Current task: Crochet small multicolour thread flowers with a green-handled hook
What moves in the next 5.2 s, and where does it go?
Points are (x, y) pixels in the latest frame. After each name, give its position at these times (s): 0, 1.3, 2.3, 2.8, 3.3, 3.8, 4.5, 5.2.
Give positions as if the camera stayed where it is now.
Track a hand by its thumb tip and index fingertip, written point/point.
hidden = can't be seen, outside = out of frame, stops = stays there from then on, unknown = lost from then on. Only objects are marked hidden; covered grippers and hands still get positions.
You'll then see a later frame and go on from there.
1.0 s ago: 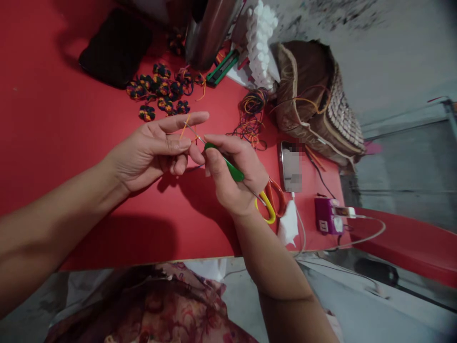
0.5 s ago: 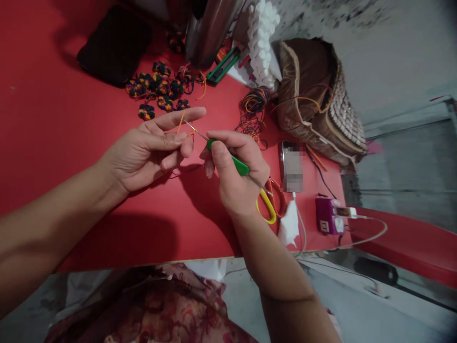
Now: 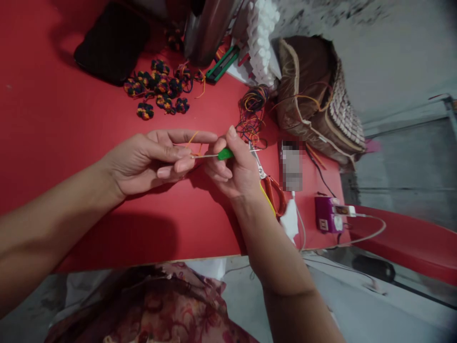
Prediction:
green-handled crochet hook: (230, 153) (222, 173) (243, 161) (237, 155) (231, 147) (231, 150) (227, 155) (230, 148)
small multicolour thread crochet piece: (193, 155) (197, 138) (194, 148) (196, 157) (195, 137) (189, 136) (199, 153) (193, 136)
left hand: (192, 157)/(214, 138) (196, 140)/(200, 112) (199, 148)/(208, 132) (197, 159)/(216, 143) (201, 135)/(209, 110) (189, 138)/(204, 116) (205, 146)/(218, 125) (200, 137)/(211, 109)
right hand: (220, 122)/(213, 154) (197, 157)/(189, 147) (243, 126)/(212, 149) (259, 103)/(216, 153) (253, 105)/(213, 130) (229, 113)/(208, 137) (220, 116)/(205, 143) (240, 106)/(211, 131)

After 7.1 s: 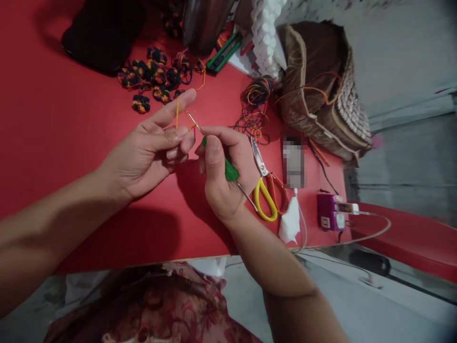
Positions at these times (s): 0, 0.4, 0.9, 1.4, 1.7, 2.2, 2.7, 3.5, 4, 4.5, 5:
green-handled crochet hook: (221, 160) (224, 158) (236, 149) (220, 145) (224, 152) (228, 145) (229, 153) (221, 166) (220, 167) (234, 155) (239, 150)
small multicolour thread crochet piece: (191, 129) (194, 134) (192, 130) (186, 136) (191, 147) (192, 135) (195, 133) (195, 133) (196, 136) (189, 128) (188, 126)
left hand: (191, 131)/(195, 93) (196, 137)/(203, 101) (196, 135)/(203, 100) (191, 135)/(204, 106) (200, 140)/(210, 110) (198, 136)/(206, 102) (208, 134)/(209, 93) (202, 134)/(202, 98) (198, 142)/(202, 100) (188, 136)/(198, 94) (184, 136)/(200, 95)
right hand: (207, 143)/(194, 131) (211, 134)/(198, 133) (234, 114)/(213, 131) (213, 113)/(202, 136) (220, 108)/(198, 137) (253, 100)/(203, 131) (215, 128)/(200, 140) (196, 151)/(184, 149) (193, 153)/(182, 144) (226, 134)/(208, 127) (235, 127)/(220, 127)

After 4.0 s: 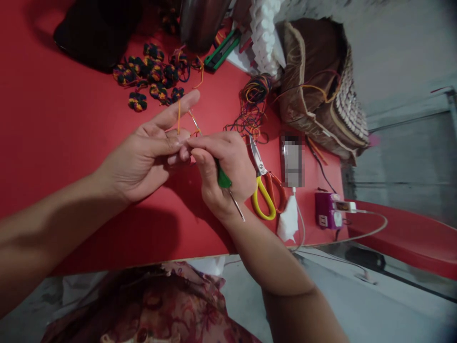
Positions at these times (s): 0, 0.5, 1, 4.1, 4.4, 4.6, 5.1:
green-handled crochet hook: (218, 167) (232, 154) (238, 149) hidden (232, 147) stops
small multicolour thread crochet piece: (193, 134) (187, 127) (186, 124) (199, 143) (199, 139) (198, 137) (191, 133)
left hand: (196, 141)/(200, 98) (186, 135)/(196, 92) (182, 135)/(198, 93) (192, 142)/(212, 114) (196, 131)/(211, 114) (196, 128)/(207, 106) (195, 132)/(207, 104)
right hand: (191, 152)/(179, 143) (224, 132)/(206, 126) (233, 125)/(218, 125) unknown

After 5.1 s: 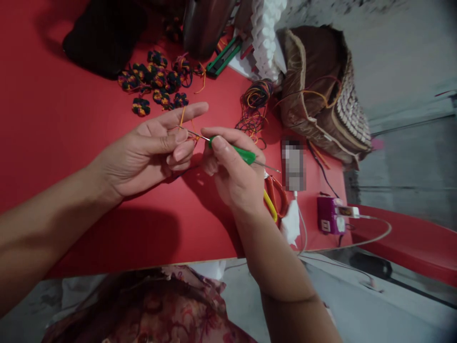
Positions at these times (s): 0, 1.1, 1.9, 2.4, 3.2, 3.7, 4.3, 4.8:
green-handled crochet hook: (233, 150) (253, 162) (221, 174) (248, 158) (240, 154) (236, 150) (224, 166) (234, 163)
small multicolour thread crochet piece: (193, 138) (196, 149) (195, 140) (193, 146) (196, 146) (195, 139) (199, 144) (197, 139)
left hand: (197, 137)/(209, 110) (206, 145)/(214, 123) (204, 136)/(203, 104) (194, 143)/(209, 124) (201, 148)/(213, 117) (204, 144)/(211, 110) (206, 144)/(212, 107) (189, 139)/(208, 109)
right hand: (210, 134)/(205, 131) (239, 130)/(217, 150) (194, 152)/(188, 147) (247, 120)/(217, 148) (236, 107)/(213, 148) (242, 106)/(211, 130) (211, 143)/(199, 142) unknown

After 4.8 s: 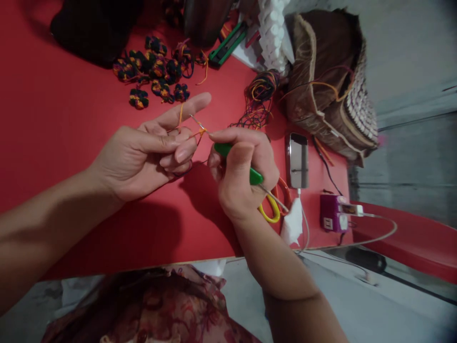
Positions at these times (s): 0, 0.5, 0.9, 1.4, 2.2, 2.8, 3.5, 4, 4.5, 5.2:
green-handled crochet hook: (239, 160) (251, 157) (258, 158) (251, 150) (238, 149) (230, 149) (227, 142) (227, 139) (231, 140) (237, 143)
small multicolour thread crochet piece: (199, 133) (190, 132) (190, 137) (193, 143) (196, 145) (197, 141) (197, 137) (199, 136) (203, 136) (204, 138)
left hand: (191, 134)/(211, 101) (178, 134)/(208, 110) (171, 127)/(212, 117) (180, 143)/(215, 127) (199, 150)/(219, 120) (207, 139)/(217, 129) (198, 136)/(213, 116) (201, 134)/(210, 119) (205, 137)/(213, 118) (212, 138)/(218, 113)

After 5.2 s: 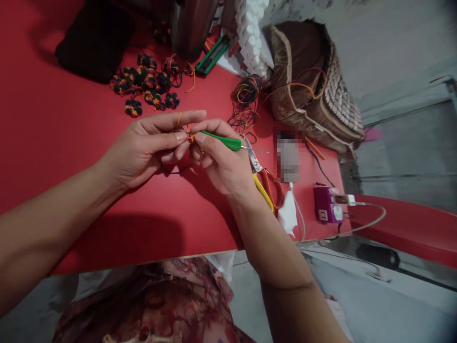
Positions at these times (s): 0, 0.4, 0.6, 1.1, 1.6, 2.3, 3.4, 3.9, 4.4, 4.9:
green-handled crochet hook: (221, 140) (223, 138) (222, 139) (220, 140) (219, 142) (219, 142) (217, 138) (203, 106) (203, 102) (207, 108)
small multicolour thread crochet piece: (191, 137) (193, 137) (192, 138) (192, 139) (188, 135) (189, 136) (188, 130) (176, 112) (176, 111) (180, 117)
left hand: (197, 136)/(201, 115) (194, 131)/(205, 120) (196, 136)/(203, 122) (191, 137)/(200, 120) (184, 121)/(197, 117) (191, 134)/(204, 119) (187, 120)/(193, 119) (172, 107)/(178, 95) (169, 108)/(177, 103) (174, 116)/(183, 108)
right hand: (187, 128)/(194, 131) (192, 134)/(198, 132) (191, 133)/(197, 133) (187, 128)/(195, 133) (186, 129)/(200, 132) (183, 127)/(200, 134) (182, 120)/(197, 133) (149, 141)/(162, 142) (161, 139)/(167, 146) (165, 132)/(171, 145)

